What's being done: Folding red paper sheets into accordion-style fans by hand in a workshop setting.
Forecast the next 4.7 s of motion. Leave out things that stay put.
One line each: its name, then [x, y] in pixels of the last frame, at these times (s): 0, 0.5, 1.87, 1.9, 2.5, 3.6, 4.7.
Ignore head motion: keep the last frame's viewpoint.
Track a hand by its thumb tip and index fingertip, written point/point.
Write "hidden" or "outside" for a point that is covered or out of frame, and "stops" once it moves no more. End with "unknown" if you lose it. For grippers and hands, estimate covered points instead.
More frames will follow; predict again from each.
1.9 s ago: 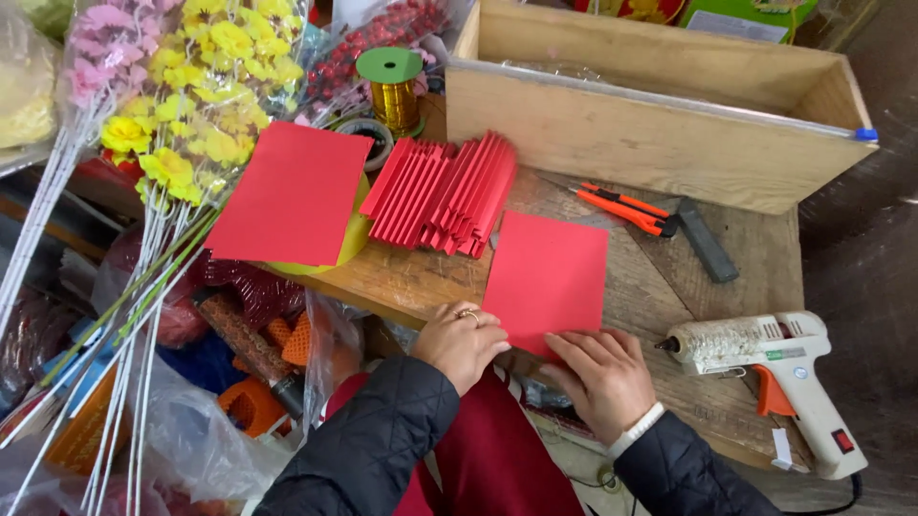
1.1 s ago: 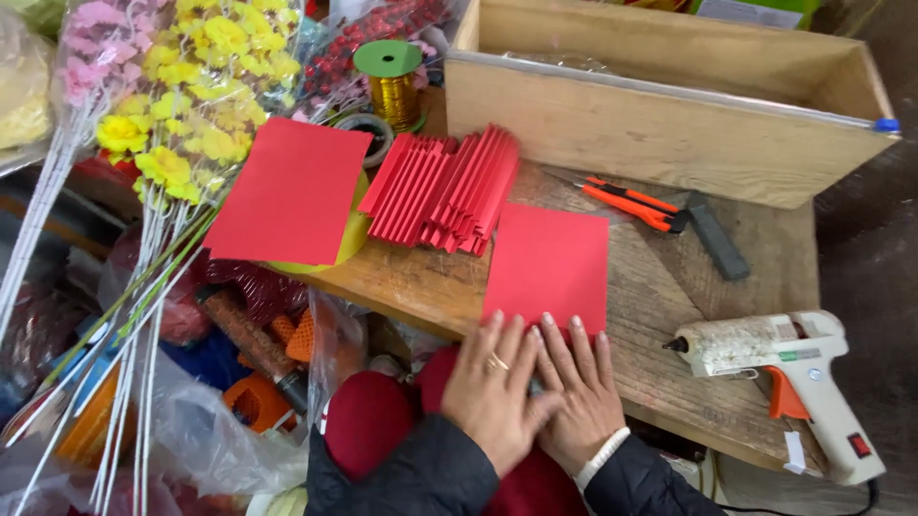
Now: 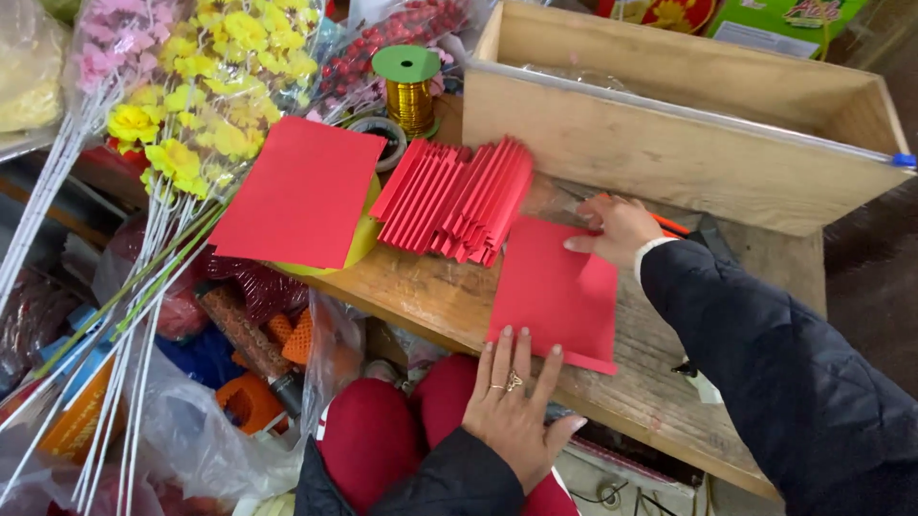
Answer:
left hand: [583, 419]/[558, 347] [586, 418]/[557, 348] [596, 422]/[568, 350] [596, 423]/[568, 351] [597, 430]/[568, 351] [594, 428]/[562, 340] [563, 437]/[565, 341]
right hand: [569, 245]/[581, 216] [566, 240]/[575, 233] [557, 235]/[559, 230] [557, 235]/[560, 230] [558, 235]/[561, 230] [600, 248]/[589, 226] [599, 447]/[603, 361]

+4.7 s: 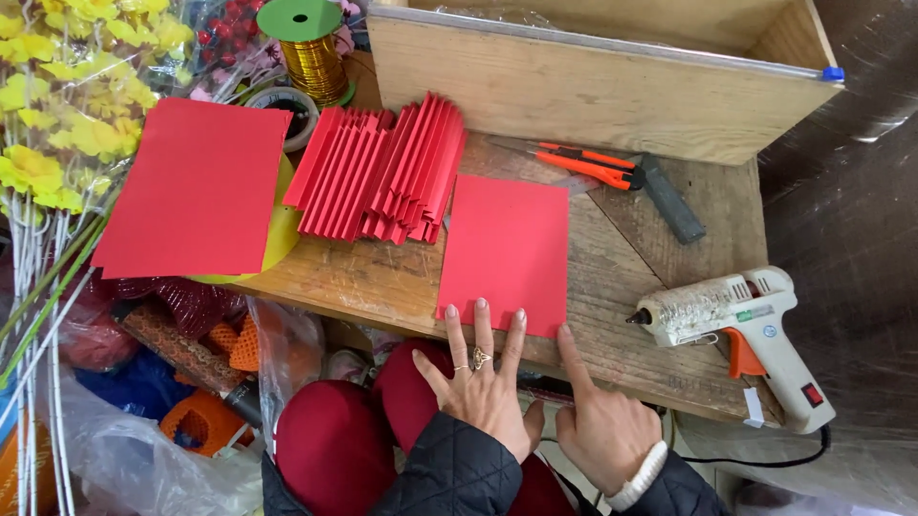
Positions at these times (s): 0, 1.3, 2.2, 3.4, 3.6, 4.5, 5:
red paper sheet: [506, 255] [504, 264] [529, 273] [533, 268] stops
left hand: [533, 405]/[521, 313] [483, 387]/[449, 330] [450, 335]/[477, 304] [457, 308]/[483, 293] [465, 309]/[482, 291] [458, 316]/[481, 289] [458, 314]/[480, 288]
right hand: [569, 411]/[564, 323] [520, 383]/[523, 331] [494, 362]/[485, 330] [485, 340]/[476, 311] [486, 340]/[475, 311] [486, 352]/[470, 320] [549, 373]/[536, 335]

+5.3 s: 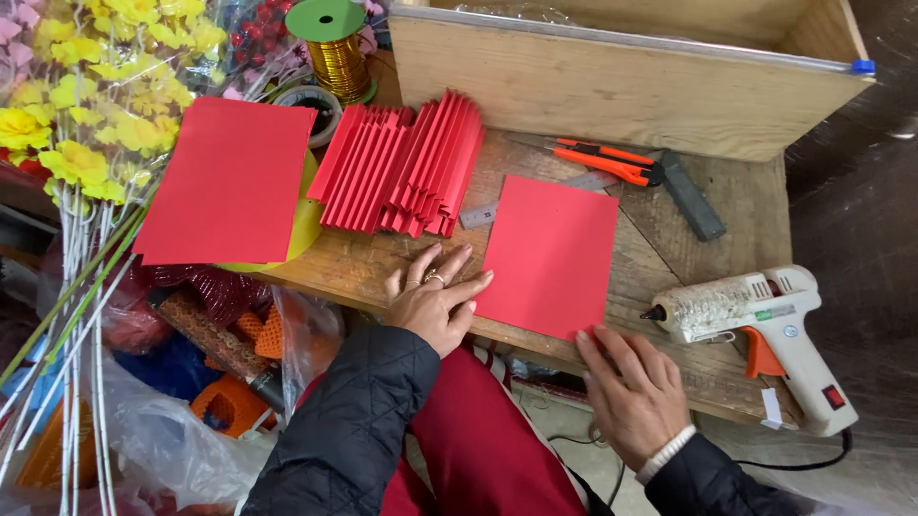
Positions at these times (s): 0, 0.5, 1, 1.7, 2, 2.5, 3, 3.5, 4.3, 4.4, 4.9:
red paper sheet: [548, 258] [549, 258] [554, 257] [552, 275] [499, 315] [539, 222] [537, 264] [532, 262] [531, 266] [532, 265] [541, 263]
left hand: [469, 304]/[491, 279] [468, 304]/[493, 279] [532, 325]/[491, 273] [465, 368]/[439, 340] [493, 361]/[495, 366] [521, 313]/[543, 277] [513, 327]/[523, 317] [507, 319]/[517, 310] [563, 383]/[519, 324] stops
right hand: [589, 375]/[581, 334] [583, 396]/[598, 346] [550, 381]/[561, 331] [558, 382]/[550, 354] [524, 435]/[512, 409] [585, 359]/[575, 329] [573, 338]/[565, 324] [555, 353]/[545, 321] [563, 374]/[551, 331] [569, 380]/[557, 335] [580, 382]/[585, 338]

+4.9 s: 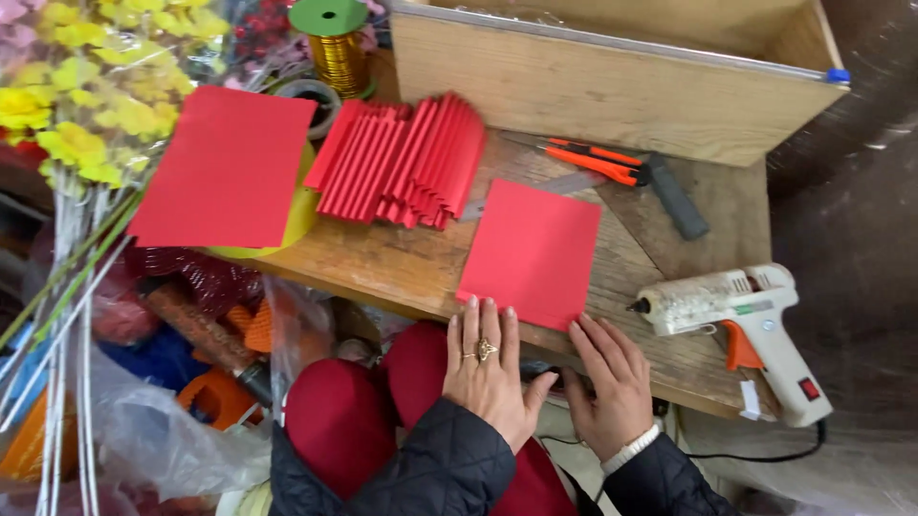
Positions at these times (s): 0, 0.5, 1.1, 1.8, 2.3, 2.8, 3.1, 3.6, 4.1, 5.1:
red paper sheet: [531, 254] [528, 253] [523, 251] [523, 255] [524, 253] [521, 254] [520, 255] [521, 256] [517, 259] [649, 310]
left hand: [555, 373]/[508, 309] [570, 386]/[542, 313] [565, 389]/[539, 314] [557, 389]/[538, 312] [554, 391]/[541, 313] [553, 388]/[540, 311] [515, 370]/[473, 301] [485, 360]/[442, 297] [461, 384]/[415, 336] outside
right hand: [567, 370]/[572, 326] [577, 379]/[573, 326] [561, 334]/[537, 307] [589, 358]/[580, 325] [559, 362]/[556, 321] [560, 363]/[554, 321] [561, 363]/[553, 319] [575, 356]/[571, 321] [508, 355]/[514, 305] [679, 502]/[673, 475]

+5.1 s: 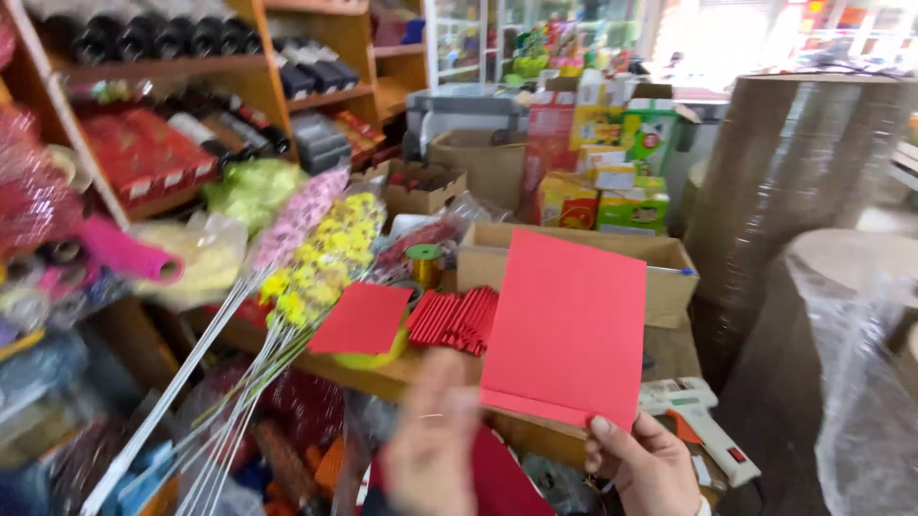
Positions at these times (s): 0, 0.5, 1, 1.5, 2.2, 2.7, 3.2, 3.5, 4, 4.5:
red paper sheet: [565, 330] [614, 327] [594, 327] [532, 375] [520, 365] [558, 414] [559, 457] [569, 460] [512, 363] [489, 411]
right hand: [599, 424]/[596, 415] [648, 407]/[644, 387] [630, 421]/[631, 402] [589, 443]/[600, 413] [594, 463]/[623, 409] [643, 428]/[631, 419] [616, 453]/[608, 456] [574, 473]/[575, 474] [593, 463]/[596, 393] [567, 488]/[566, 437]

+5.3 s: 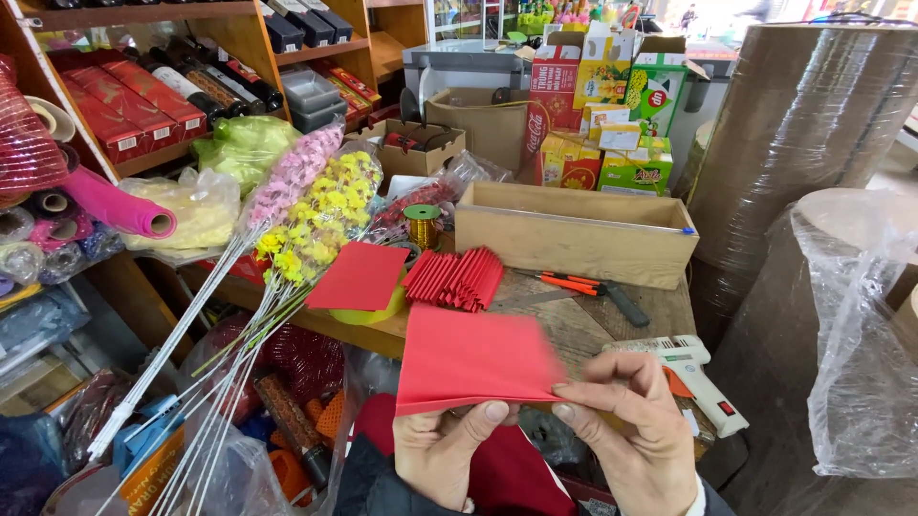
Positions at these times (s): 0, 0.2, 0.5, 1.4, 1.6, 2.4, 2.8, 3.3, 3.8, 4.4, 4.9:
red paper sheet: [476, 360] [463, 384] [469, 381] [481, 375] [477, 377] [485, 384] [509, 418] [521, 469] [509, 455] [531, 448] [561, 463]
left hand: [501, 405]/[497, 390] [508, 408]/[501, 383] [512, 409]/[512, 400] [528, 417]/[525, 408] [513, 410]/[509, 405] [538, 412]/[533, 406] [545, 415]/[537, 410] [548, 414]/[543, 417] [472, 356]/[471, 363] [515, 436]/[502, 391] [492, 416]/[480, 424]
right hand: [563, 411]/[561, 387] [551, 417]/[551, 392] [549, 420]/[549, 400] [547, 420]/[540, 394] [546, 425]/[542, 402] [552, 423]/[540, 399] [559, 427]/[539, 415] [547, 436]/[537, 436] [597, 444]/[593, 461] [596, 426]/[591, 417] [623, 379]/[624, 393]

